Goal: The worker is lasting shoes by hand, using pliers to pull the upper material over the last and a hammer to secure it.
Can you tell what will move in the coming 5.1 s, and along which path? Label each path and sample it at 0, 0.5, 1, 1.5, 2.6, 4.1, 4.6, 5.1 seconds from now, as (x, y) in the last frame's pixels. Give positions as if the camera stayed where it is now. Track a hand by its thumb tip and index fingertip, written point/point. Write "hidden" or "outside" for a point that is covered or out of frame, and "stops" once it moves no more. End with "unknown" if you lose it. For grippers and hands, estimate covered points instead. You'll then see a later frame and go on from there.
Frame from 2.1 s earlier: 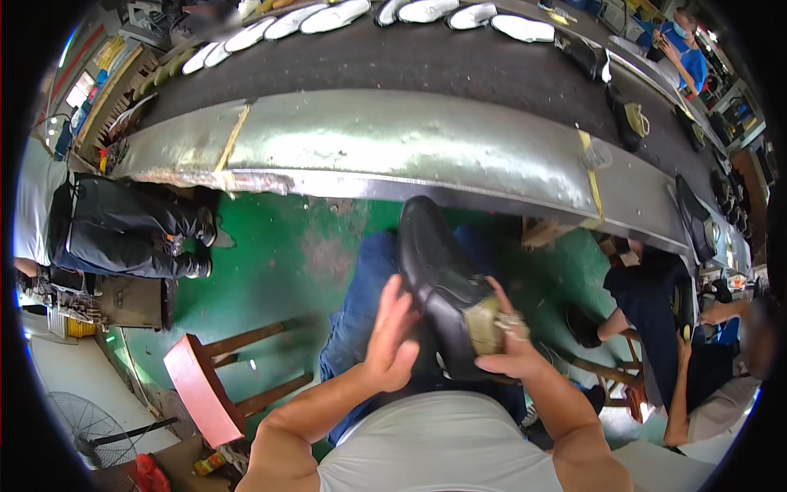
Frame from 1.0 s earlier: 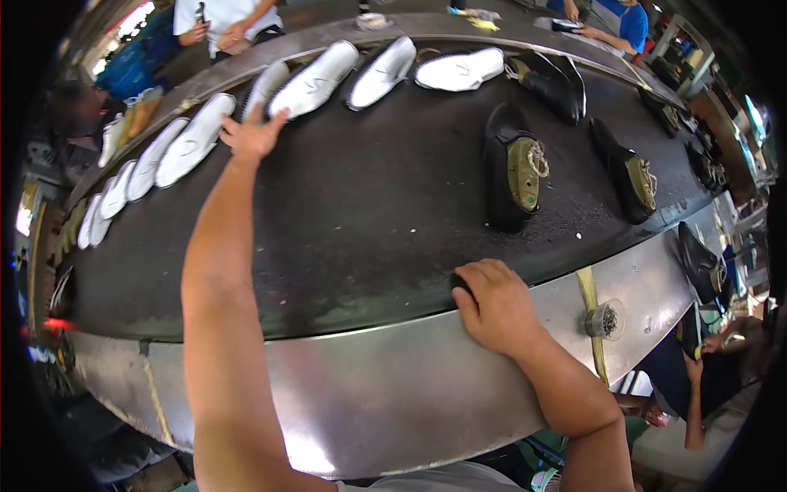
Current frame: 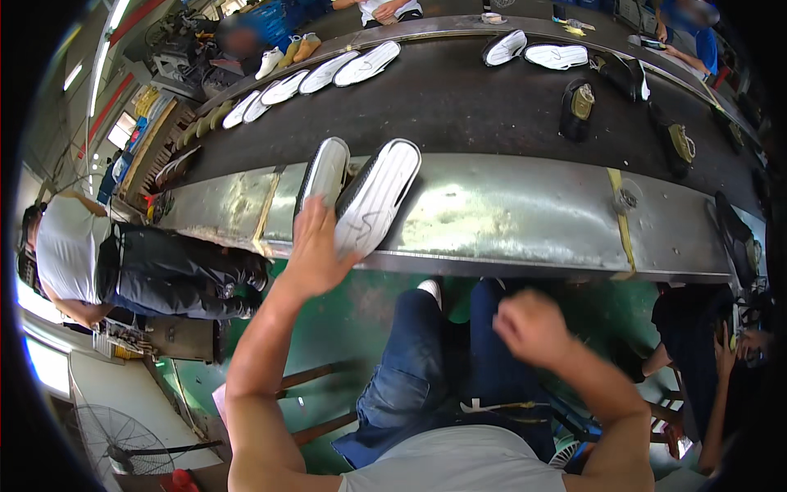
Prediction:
black shoe on a last with white insole: (379, 197) (392, 245) (444, 372) (448, 366) (466, 355) (477, 353) stops
black shoe on a last with white insole: (322, 184) (317, 224) stops
metal lasting pliers: (492, 406) (504, 410) (473, 382) (468, 355) (494, 309) (475, 392) (489, 358) (484, 331)
left hand: (352, 249)/(331, 201) (418, 186)/(402, 167) (438, 350)/(431, 312) (438, 333)/(440, 307) (467, 314)/(468, 291) (445, 357)/(454, 350) (459, 359)/(454, 334) (470, 367)/(475, 339)
right hand: (499, 326)/(506, 316) (515, 426)/(520, 402) (484, 402)/(478, 394) (481, 366)/(482, 360) (494, 317)/(490, 305) (493, 404)/(499, 393) (504, 372)/(509, 360) (495, 340)/(508, 339)

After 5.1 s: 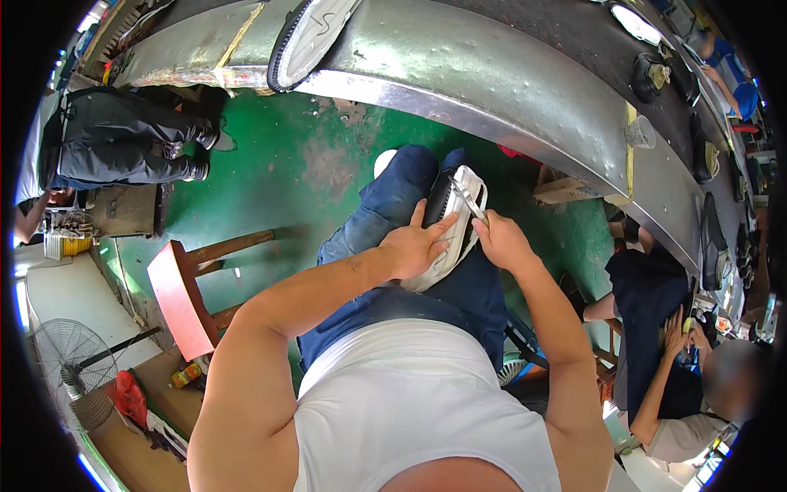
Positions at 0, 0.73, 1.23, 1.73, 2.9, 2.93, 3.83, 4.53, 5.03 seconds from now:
black shoe on a last with white insole: (445, 229) (464, 214) (440, 241) (440, 239) (445, 239) (445, 240) (441, 239) (447, 241) (447, 243)
metal lasting pliers: (471, 205) (518, 272) (478, 260) (461, 235) (488, 217) (486, 216) (458, 279) (458, 282) (452, 285)
left hand: (441, 245)/(451, 216) (443, 238)/(466, 181) (436, 240)/(425, 229) (423, 209)/(426, 210) (455, 212)/(450, 209) (455, 212)/(450, 209) (455, 222)/(445, 211) (445, 247)/(440, 209) (447, 245)/(443, 213)
right hand: (475, 221)/(486, 226) (498, 293)/(501, 277) (485, 292)/(486, 266) (478, 261)/(487, 258) (494, 231)/(479, 239) (490, 227)/(478, 238) (476, 302)/(475, 274) (475, 303)/(477, 280) (473, 310)/(478, 281)

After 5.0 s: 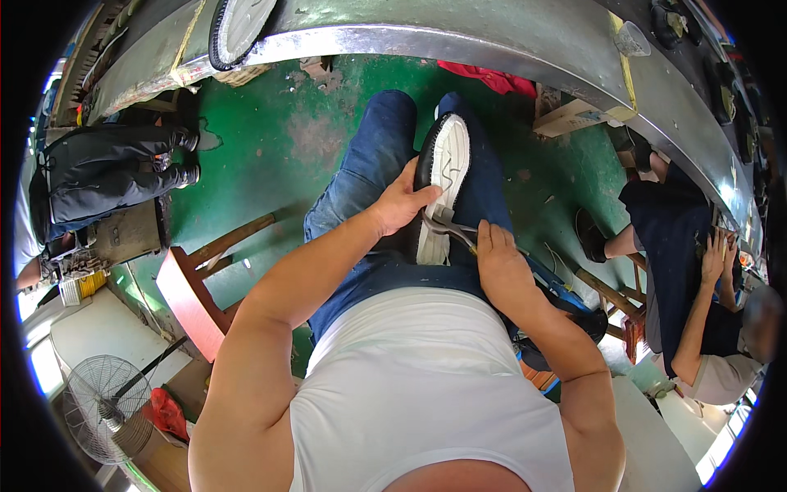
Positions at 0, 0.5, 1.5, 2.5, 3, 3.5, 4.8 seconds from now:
black shoe on a last with white insole: (441, 188) (439, 190) (436, 198) outside outside stops
black shoe on a last with white insole: (241, 28) (241, 28) (241, 28) (241, 28) (249, 22) (404, 195) (408, 168)
metal lasting pliers: (455, 232) (458, 255) (480, 251) (494, 213) (493, 208) (473, 211) (483, 231)
left hand: (441, 190)/(433, 157) (442, 193)/(421, 153) (435, 243)/(404, 181) outside outside (402, 177)/(384, 115) (406, 159)/(394, 104)
right hand: (482, 257)/(483, 225) (480, 278)/(483, 266) (490, 280)/(493, 273) (498, 222)/(483, 234) (501, 215)/(483, 227) (475, 249)/(470, 233) (479, 248)/(477, 224)

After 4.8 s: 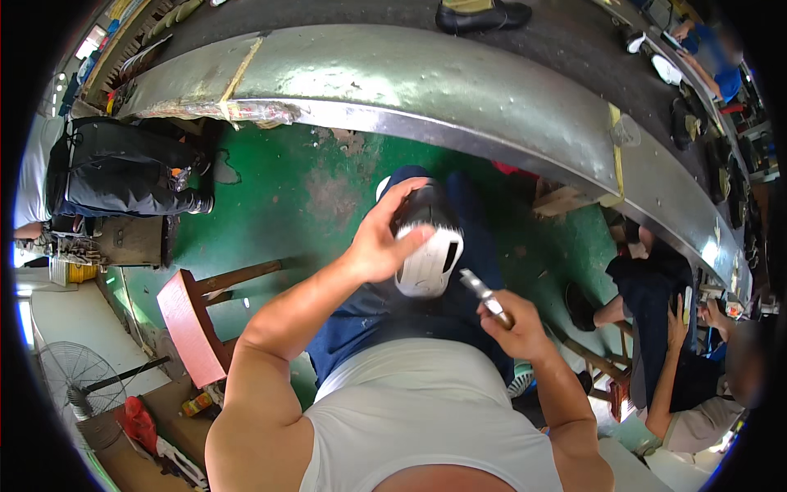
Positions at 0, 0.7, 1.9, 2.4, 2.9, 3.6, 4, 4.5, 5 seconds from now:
black shoe on a last with white insole: (428, 242) (447, 306) (452, 257) (451, 256) (462, 256) (452, 252) (450, 253) (448, 253) (457, 252)
metal lasting pliers: (487, 299) (500, 344) (468, 281) (450, 290) (470, 274) (466, 251) (485, 228) (468, 255) (451, 280)
left hand: (431, 236)/(426, 188) (445, 345)/(456, 317) (434, 290)/(427, 244) (437, 294)/(431, 244) (435, 298)/(429, 243) (423, 240)/(425, 232) (443, 254)/(448, 221) (430, 267)/(416, 245) (437, 300)/(428, 237)
right hand: (482, 313)/(482, 293) (468, 322)/(484, 306) (489, 298)/(488, 274) (461, 312)/(465, 310) (501, 300)/(500, 292) (477, 281)/(486, 262) (484, 251)/(486, 252) (471, 268)/(476, 269) (462, 294)/(470, 294)

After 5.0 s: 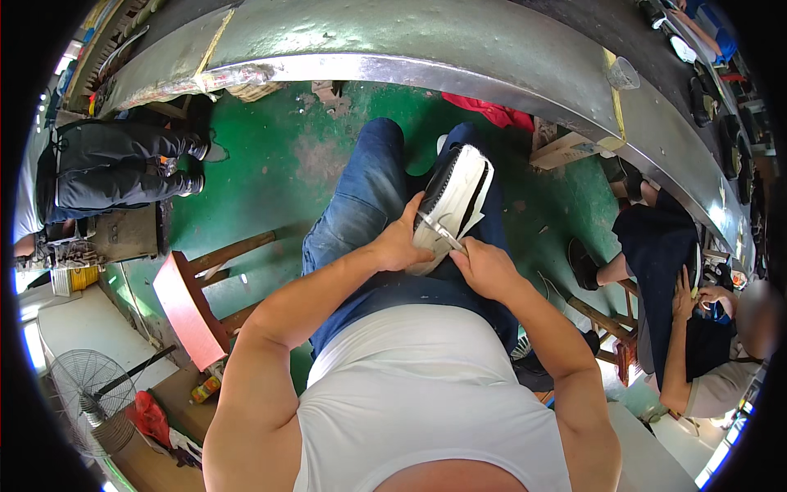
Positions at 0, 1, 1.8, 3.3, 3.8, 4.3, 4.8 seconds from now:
black shoe on a last with white insole: (450, 207) (434, 216) (435, 219) (435, 217) (440, 218) (437, 217) (444, 216)
metal lasting pliers: (445, 235) (469, 230) (453, 229) (458, 252) (446, 266) (440, 279) (456, 238)
left hand: (431, 257)/(418, 191) (428, 170)/(442, 187) (441, 186)/(440, 181) (453, 194)/(439, 185) (453, 223)/(432, 185) (449, 226)/(429, 184) (433, 258)/(411, 208)
right hand: (457, 249)/(466, 250) (485, 252)/(487, 225) (448, 248)/(446, 253) (471, 268)/(474, 255) (474, 284)/(478, 273) (472, 295)/(474, 288) (465, 276)/(475, 273)

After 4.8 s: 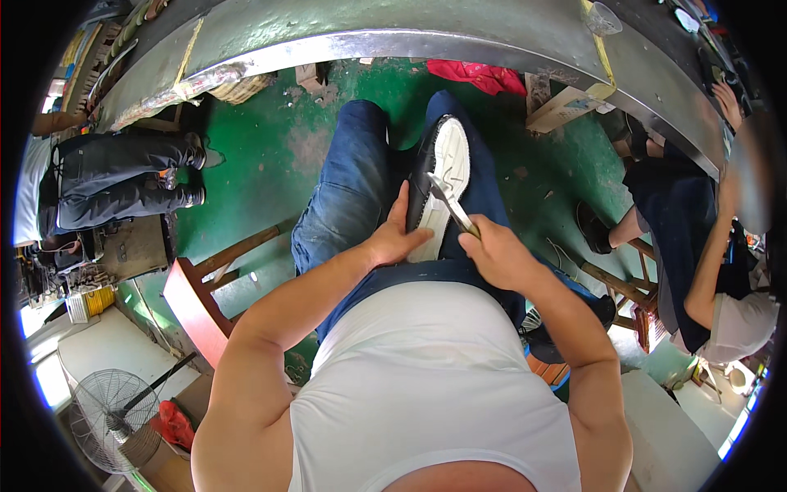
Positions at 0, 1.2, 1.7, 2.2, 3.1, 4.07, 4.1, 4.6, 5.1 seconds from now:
black shoe on a last with white insole: (439, 187) (432, 87) (462, 84) outside stops
metal lasting pliers: (455, 209) (466, 247) (466, 247) (466, 247) (466, 247) (466, 247) (466, 247) (458, 220) (454, 194)
brown shoe on a last with white insole: hidden hidden outside outside outside outside (285, 3) (331, 73) (401, 184)
brown shoe on a last with white insole: hidden hidden outside outside outside outside outside (237, 17) (237, 17)
left hand: (429, 230)/(402, 182) (383, 74)/(446, 76) (413, 68)/(453, 67) (367, 100)/(384, 97) outside (283, 38)/(260, 6) (298, 23)/outside (337, 25)/(334, 7) (401, 148)/(402, 118)
right hand: (462, 245)/(474, 241) (446, 176)/(450, 134) (465, 127)/(498, 56) outside outside (444, 112)/(449, 101) (450, 146)/(456, 135) (474, 240)/(473, 232) (451, 224)/(445, 218)

